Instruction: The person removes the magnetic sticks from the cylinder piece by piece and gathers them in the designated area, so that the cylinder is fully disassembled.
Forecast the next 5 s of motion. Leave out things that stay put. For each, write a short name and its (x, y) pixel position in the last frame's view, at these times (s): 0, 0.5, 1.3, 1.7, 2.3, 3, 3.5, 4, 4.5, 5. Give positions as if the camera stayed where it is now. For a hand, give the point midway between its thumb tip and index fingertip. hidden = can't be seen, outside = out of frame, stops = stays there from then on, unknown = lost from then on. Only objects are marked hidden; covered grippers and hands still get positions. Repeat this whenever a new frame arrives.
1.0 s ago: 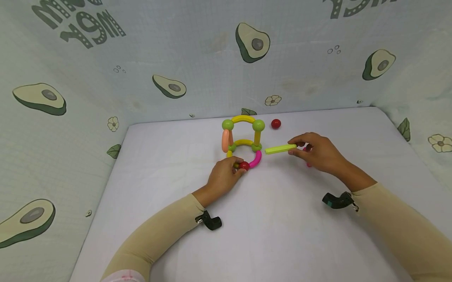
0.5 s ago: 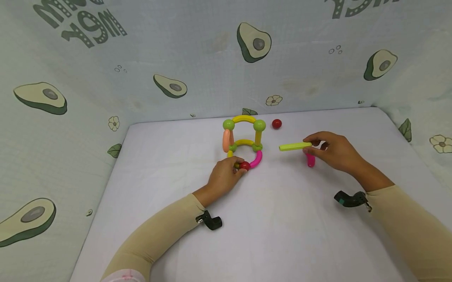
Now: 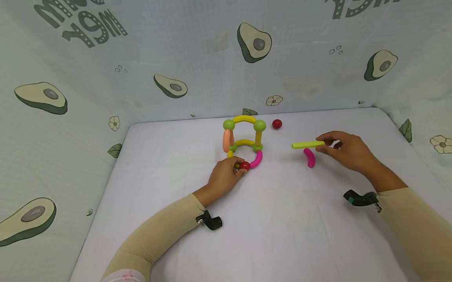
lime green straight stick: (308, 144) (319, 145) (329, 147) (330, 150) (332, 152) stops
left hand: (254, 167) (254, 167) (254, 167) (254, 167) (254, 167) (246, 172) (229, 157) (235, 144) stops
right hand: (327, 146) (337, 146) (348, 147) (350, 149) (351, 152) (331, 144) (293, 155) (274, 162) (269, 161) (268, 155)

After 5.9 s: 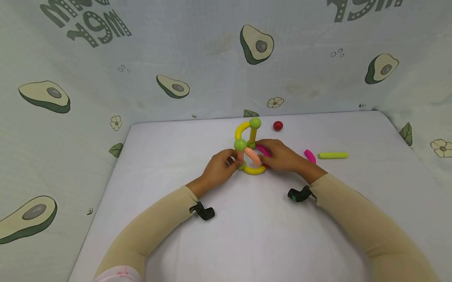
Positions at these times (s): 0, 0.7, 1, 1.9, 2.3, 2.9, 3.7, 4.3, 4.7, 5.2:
peach curved stick: (253, 156) (253, 156) (252, 155) (251, 160) (250, 160) (270, 156) (288, 153) (297, 156) (301, 159) (302, 158)
left hand: (250, 161) (249, 149) (255, 150) (253, 149) (253, 148) (251, 146) stops
right hand: (265, 151) (266, 151) (262, 158) (258, 164) (256, 163) (275, 159) (294, 157) (304, 159) (309, 161) (311, 162)

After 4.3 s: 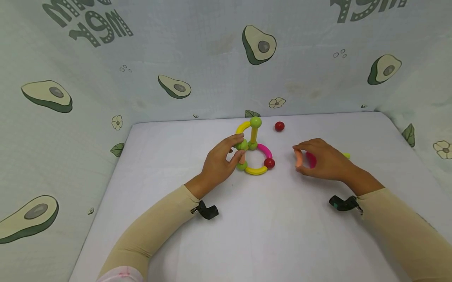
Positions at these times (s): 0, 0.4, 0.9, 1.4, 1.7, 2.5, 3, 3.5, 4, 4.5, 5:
peach curved stick: (299, 158) (303, 161) (304, 160) (308, 166) stops
yellow curved stick: (242, 128) (242, 128) (242, 128) (242, 128) (242, 128) (240, 129) (239, 131) (238, 136) stops
left hand: (252, 146) (252, 146) (252, 146) (252, 147) (251, 147) (248, 162) (250, 169) (252, 173) (243, 155) (249, 143) (251, 143)
right hand: (305, 160) (310, 162) (312, 162) (307, 160) (299, 153) (278, 166) (280, 159) (278, 154) (267, 134) (252, 137) (251, 137)

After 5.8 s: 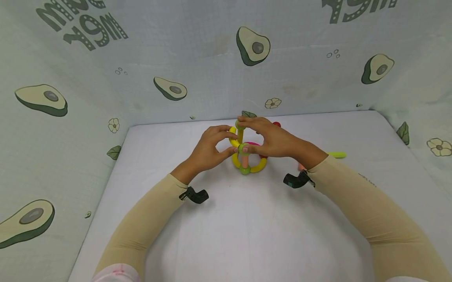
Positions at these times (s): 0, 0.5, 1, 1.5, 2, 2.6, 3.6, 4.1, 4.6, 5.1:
yellow curved stick: (232, 137) (230, 138) (230, 139) (221, 143) (208, 152) (194, 159) (184, 162) stops
left hand: (246, 145) (243, 146) (243, 146) (232, 145) (218, 154) (203, 161) (192, 164) (190, 164) (208, 155) (250, 160)

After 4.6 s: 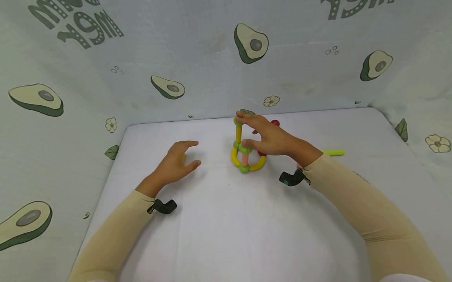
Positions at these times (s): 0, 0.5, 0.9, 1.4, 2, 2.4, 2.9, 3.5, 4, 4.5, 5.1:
green ball: (245, 148) (245, 148) (245, 148) (245, 148) (246, 146) (246, 146) (251, 136) (262, 131) (269, 124) (278, 119) (285, 119)
left hand: (206, 154) (249, 159) (255, 162) stops
right hand: (247, 132) (245, 133) (244, 132) (253, 132) (253, 148) (253, 148) (258, 137) (271, 131) (277, 126) (287, 118) (295, 118)

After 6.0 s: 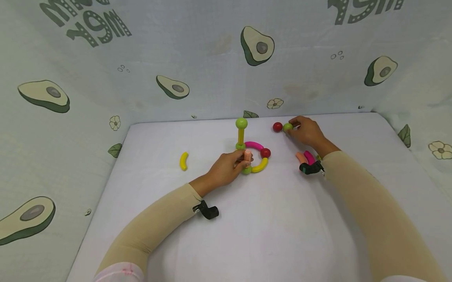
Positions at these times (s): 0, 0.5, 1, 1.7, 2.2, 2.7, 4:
left hand: (259, 162) (259, 161) (258, 161) (255, 169) (255, 171) (245, 152) (251, 136)
right hand: (298, 127) (299, 121) (284, 132) (259, 162) (255, 166) (260, 137) (251, 123)

